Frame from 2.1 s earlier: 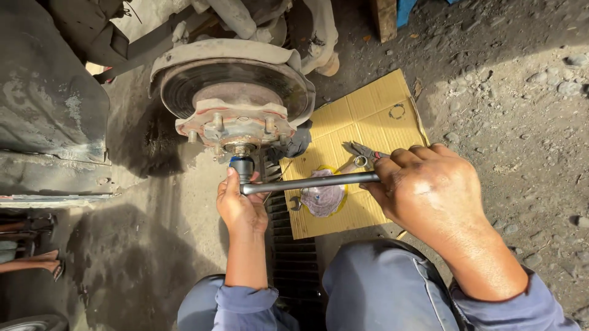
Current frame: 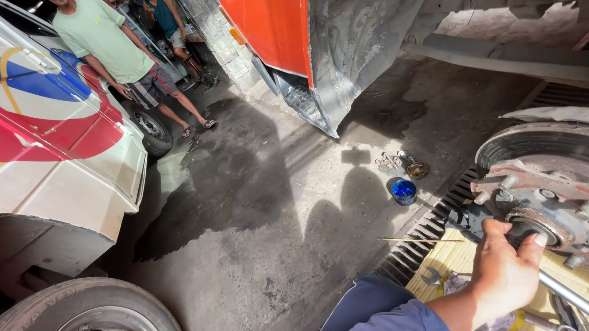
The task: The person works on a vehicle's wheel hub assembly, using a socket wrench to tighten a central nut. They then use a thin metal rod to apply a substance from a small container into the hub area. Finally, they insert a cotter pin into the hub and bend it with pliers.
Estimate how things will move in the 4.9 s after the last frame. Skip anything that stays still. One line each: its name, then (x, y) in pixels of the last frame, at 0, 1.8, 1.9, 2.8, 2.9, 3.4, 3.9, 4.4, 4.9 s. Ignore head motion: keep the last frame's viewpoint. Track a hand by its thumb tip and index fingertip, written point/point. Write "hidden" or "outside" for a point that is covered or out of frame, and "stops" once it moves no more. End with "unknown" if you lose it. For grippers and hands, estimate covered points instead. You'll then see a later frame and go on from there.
long steel socket wrench: (566, 293) (562, 300) (570, 307) outside outside outside outside (587, 324) (588, 323)
left hand: (537, 237)/(510, 231) (546, 231)/(551, 240) (543, 235)/(546, 241) (504, 240)/(506, 258) (497, 236)/(510, 254) (504, 225)/(521, 243) (512, 223)/(518, 241) (497, 223)/(496, 236) (513, 225)/(510, 240)

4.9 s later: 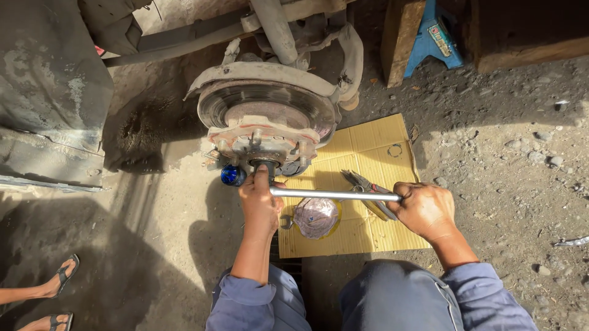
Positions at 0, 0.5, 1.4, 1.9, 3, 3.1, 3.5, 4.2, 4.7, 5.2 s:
long steel socket wrench: (339, 195) (340, 218) (352, 202) (352, 192) (335, 197) (334, 197) (337, 216) (341, 216) (353, 189) (352, 193)
left hand: (264, 169)/(273, 179) (257, 188)/(275, 195) (251, 170)/(273, 174) (256, 170)/(275, 180) (260, 170)/(268, 179) (262, 168)/(270, 177) (255, 180)/(270, 192) (257, 180)/(272, 186) (257, 165)/(277, 173) (268, 162)/(275, 172)
right hand: (388, 201)/(402, 203) (401, 234)/(404, 223) (431, 205)/(429, 212) (418, 195)/(428, 191) (386, 205)/(396, 208) (383, 205)/(394, 208) (395, 228)/(399, 222) (400, 230)/(399, 223) (425, 187)/(436, 196) (409, 205)/(414, 191)

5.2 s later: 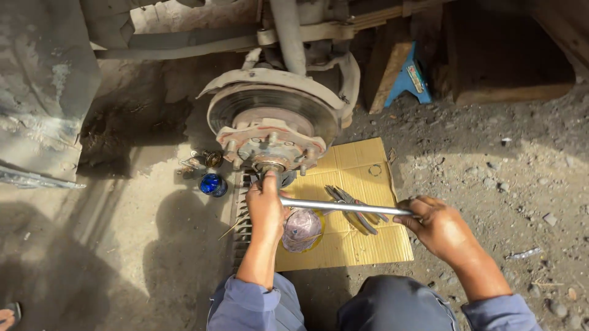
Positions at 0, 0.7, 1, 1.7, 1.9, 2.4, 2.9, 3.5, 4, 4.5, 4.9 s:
long steel socket wrench: (348, 208) (336, 169) (343, 183) (352, 189) (325, 202) (197, 220) (181, 221) (254, 241) (324, 221) (318, 221) (334, 212)
left hand: (270, 173)/(275, 184) (265, 172)/(274, 176) (284, 177)/(283, 179) (288, 188)/(287, 190) (253, 194)/(248, 196) (200, 232)/(183, 207) (181, 233)/(173, 207) (212, 198)/(207, 192) (285, 187)/(276, 189) (285, 188)/(267, 190) (286, 182)/(277, 189)
right hand: (398, 220)/(402, 208) (383, 166)/(410, 146) (410, 171)/(434, 175) (424, 191)/(436, 178) (396, 199)/(404, 190) (280, 133)/(304, 163) (233, 141)/(268, 143) (293, 263)/(303, 232) (357, 243)/(364, 243) (335, 234)/(343, 232) (390, 230)/(390, 231)

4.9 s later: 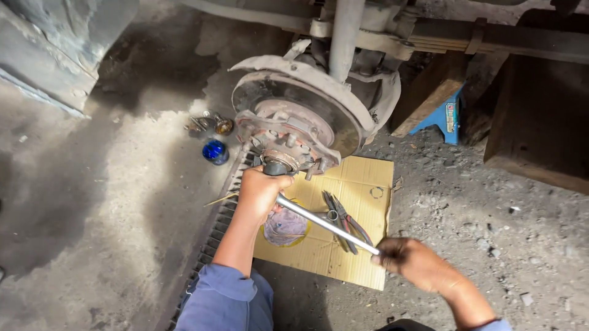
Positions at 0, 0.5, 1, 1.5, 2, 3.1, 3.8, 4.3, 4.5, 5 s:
long steel socket wrench: (327, 225) (334, 214) (280, 183) (347, 232) (341, 243) (349, 228) (340, 220) (332, 223) (334, 219) (341, 238)
left hand: (291, 182)/(280, 185) (293, 183)/(288, 184) (287, 161)/(283, 171) (288, 184)/(284, 187) (275, 201)/(265, 199) (288, 195)/(279, 194) (285, 183)/(277, 184) (271, 182)/(265, 183) (276, 186)/(269, 181) (278, 197)/(270, 194)
right hand: (373, 260)/(373, 261) (375, 249)/(396, 254) (312, 189)/(305, 217) (410, 255)/(417, 245) (411, 264)/(412, 280) (421, 254)/(430, 244) (399, 250)/(408, 237) (388, 242)/(398, 253) (385, 247)/(395, 250) (415, 266)/(410, 265)

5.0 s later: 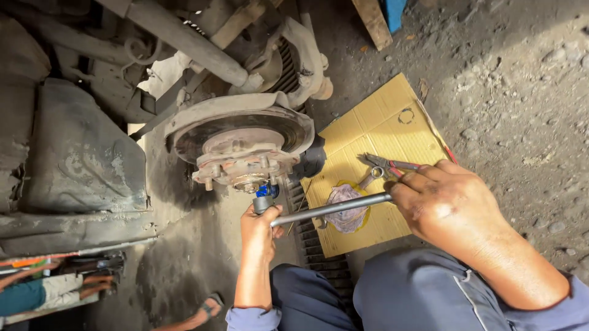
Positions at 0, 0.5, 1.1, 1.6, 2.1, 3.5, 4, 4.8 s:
long steel socket wrench: (336, 207) (327, 187) (328, 188) (303, 185) (272, 181) (339, 202) (333, 191) (341, 209)
left hand: (279, 206)/(272, 208) (269, 200)/(262, 204) (268, 194)/(261, 195) (274, 193)/(276, 191) (269, 194)/(270, 196) (271, 205)/(264, 208) (267, 195)/(262, 201) (279, 214)/(269, 218)
right hand: (399, 190)/(397, 191) (373, 163)/(371, 162) (387, 167)/(397, 169) (131, 199)/(152, 221) (253, 143)/(262, 158) (406, 181)/(415, 190) (391, 169)/(402, 173) (408, 189)/(407, 189)

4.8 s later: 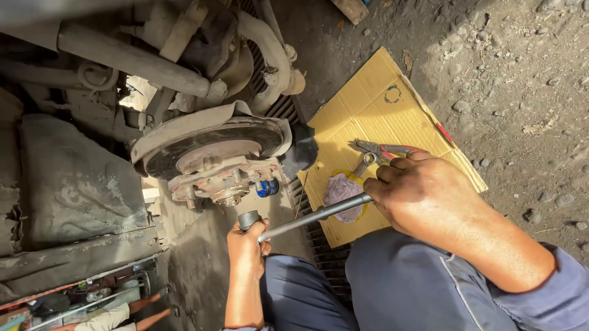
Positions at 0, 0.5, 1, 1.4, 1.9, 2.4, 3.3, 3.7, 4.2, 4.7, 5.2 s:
long steel socket wrench: (322, 213) (310, 202) (309, 200) (320, 213) (318, 216) (307, 208) (315, 204) (337, 221) (331, 220) (334, 235) (317, 228)
left hand: (266, 222)/(258, 226) (251, 210)/(244, 215) (249, 213)/(249, 217) (262, 222)/(258, 225) (259, 222)/(254, 225) (255, 213)/(245, 220) (252, 215)/(251, 217) (279, 234)/(276, 234) (274, 228)/(269, 230) (270, 240)/(264, 244) (261, 236)/(253, 241)
right hand: (381, 190)/(381, 191) (369, 184)/(369, 181) (356, 170)/(379, 174) (375, 191)/(389, 184) (379, 199)/(387, 194) (360, 187)/(371, 188) (366, 180)/(381, 177) (390, 207)/(404, 200) (382, 210)/(392, 198) (387, 231)/(388, 221) (382, 221)/(376, 207)

